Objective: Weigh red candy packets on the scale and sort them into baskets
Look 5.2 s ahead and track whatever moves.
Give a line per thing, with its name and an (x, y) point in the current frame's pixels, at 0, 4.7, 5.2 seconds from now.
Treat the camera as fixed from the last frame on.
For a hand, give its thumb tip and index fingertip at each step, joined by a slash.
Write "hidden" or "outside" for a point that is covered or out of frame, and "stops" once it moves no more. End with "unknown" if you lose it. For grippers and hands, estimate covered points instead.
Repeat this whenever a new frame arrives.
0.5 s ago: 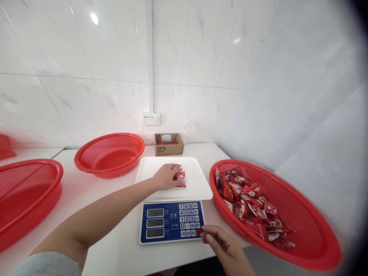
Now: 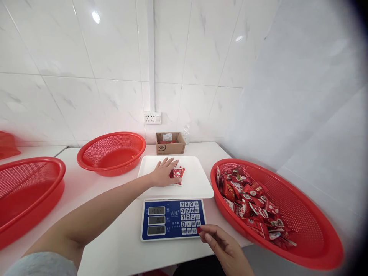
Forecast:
small red plastic basket: (112, 153) hidden (106, 158)
right hand: (205, 234)/(199, 231) (197, 238)/(192, 233) (189, 236)/(184, 233)

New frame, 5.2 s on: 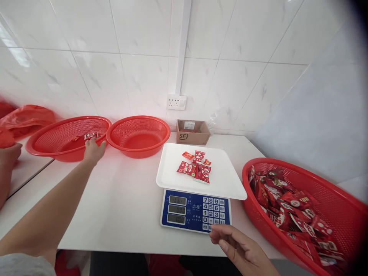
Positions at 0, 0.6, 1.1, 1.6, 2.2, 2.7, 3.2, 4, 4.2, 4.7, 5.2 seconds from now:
large red plastic basket: (70, 137) (59, 141) stops
red candy packet: (186, 169) (186, 169) (186, 169) (189, 170) (147, 154) (123, 145) stops
red and white candy packet: (203, 173) (203, 173) (203, 173) (203, 173) (203, 173) (202, 175) (201, 173) (203, 176) (203, 175) (201, 163) (147, 135)
small orange-red candy packet: (188, 156) (188, 156) (188, 156) (188, 156) (188, 156) (188, 156) (188, 156) (188, 156) (188, 156) (207, 170) (204, 166)
right hand: (218, 237)/(209, 230) (220, 244)/(210, 237) (225, 254)/(215, 245) (216, 241)/(205, 230) (221, 217)/(213, 208) (202, 180)/(197, 169) (202, 179)/(197, 173) (205, 180)/(198, 179) (206, 180)/(200, 170) (202, 172)/(200, 157) (204, 168)/(200, 164)

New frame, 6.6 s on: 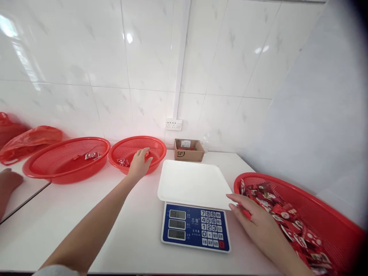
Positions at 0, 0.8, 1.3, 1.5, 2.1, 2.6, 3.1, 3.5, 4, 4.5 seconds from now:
small red packet with white ends: hidden hidden hidden hidden hidden (282, 189) (193, 183) stops
dark red candy packet: hidden hidden hidden hidden hidden hidden (209, 187) (206, 191) (252, 183) hidden
left hand: (151, 157)/(150, 149) (149, 178)/(148, 177) (152, 180)/(152, 177) (152, 180)/(152, 177) (153, 181)/(152, 179) (154, 181)/(153, 179) (153, 181)/(153, 180) (153, 180)/(153, 180) stops
right hand: (233, 204)/(226, 197) (257, 227)/(249, 209) (276, 203)/(271, 195) (257, 203)/(257, 193) (264, 209)/(262, 191) (280, 194)/(277, 190) (209, 179)/(206, 174) (217, 186)/(215, 180) (246, 188)/(241, 182) unknown

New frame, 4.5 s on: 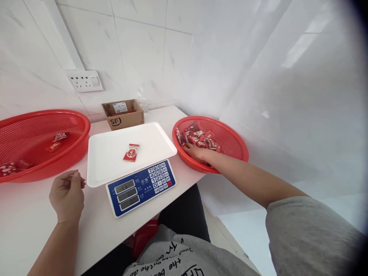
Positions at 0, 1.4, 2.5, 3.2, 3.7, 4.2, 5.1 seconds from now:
square red candy packet: hidden hidden (183, 120) (146, 137) stops
large red cartoon candy packet: hidden hidden hidden hidden hidden (195, 137) (145, 154)
left hand: (80, 174)/(78, 172) (80, 174)/(78, 173) (77, 173)/(77, 173) (74, 175)/(77, 174) (72, 175)/(76, 175) (72, 175)/(76, 174) (72, 166)/(75, 163)

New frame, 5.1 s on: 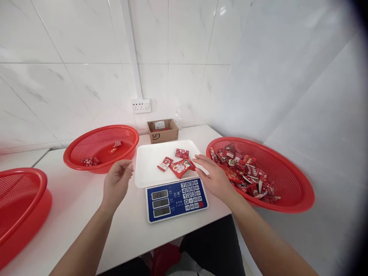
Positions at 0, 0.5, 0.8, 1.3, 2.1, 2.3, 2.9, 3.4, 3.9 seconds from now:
large red cartoon candy packet: (182, 167) (188, 164) (223, 187) (235, 194) (245, 195) (291, 187) (310, 182) (302, 183) (287, 183)
left hand: (133, 166)/(133, 164) (186, 170)/(187, 166) (219, 191)/(223, 186) (189, 166)/(187, 148) (190, 154)/(191, 147) (218, 161)/(219, 153) (253, 200)/(264, 187) (245, 167)/(253, 171) (242, 156)/(246, 144)
right hand: (198, 168)/(190, 161) (226, 198)/(219, 192) (244, 197)/(224, 176) (244, 196)/(239, 180) (255, 197)/(251, 182) (292, 190)/(295, 178) (296, 188)/(336, 179) (292, 189)/(328, 178) (285, 184)/(299, 170)

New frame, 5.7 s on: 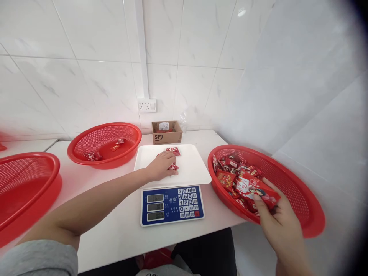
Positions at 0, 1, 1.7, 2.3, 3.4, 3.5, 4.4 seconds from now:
large red cartoon candy packet: (256, 191) (174, 163) (173, 168) stops
red candy packet with white edge: (173, 166) (119, 223) (124, 228) (130, 227) (140, 230) (140, 231) (131, 239)
left hand: (178, 173)/(174, 168) (125, 205)/(124, 214) (130, 210)/(129, 218) (136, 207)/(136, 216) (150, 209)/(154, 213) (149, 209)/(153, 215) (139, 216)/(143, 225)
right hand: (253, 193)/(263, 177) (166, 179)/(168, 165) (160, 157)/(165, 148) (158, 168)/(156, 164) (241, 175)/(242, 168) (236, 178)/(238, 166) (193, 153)/(186, 149)

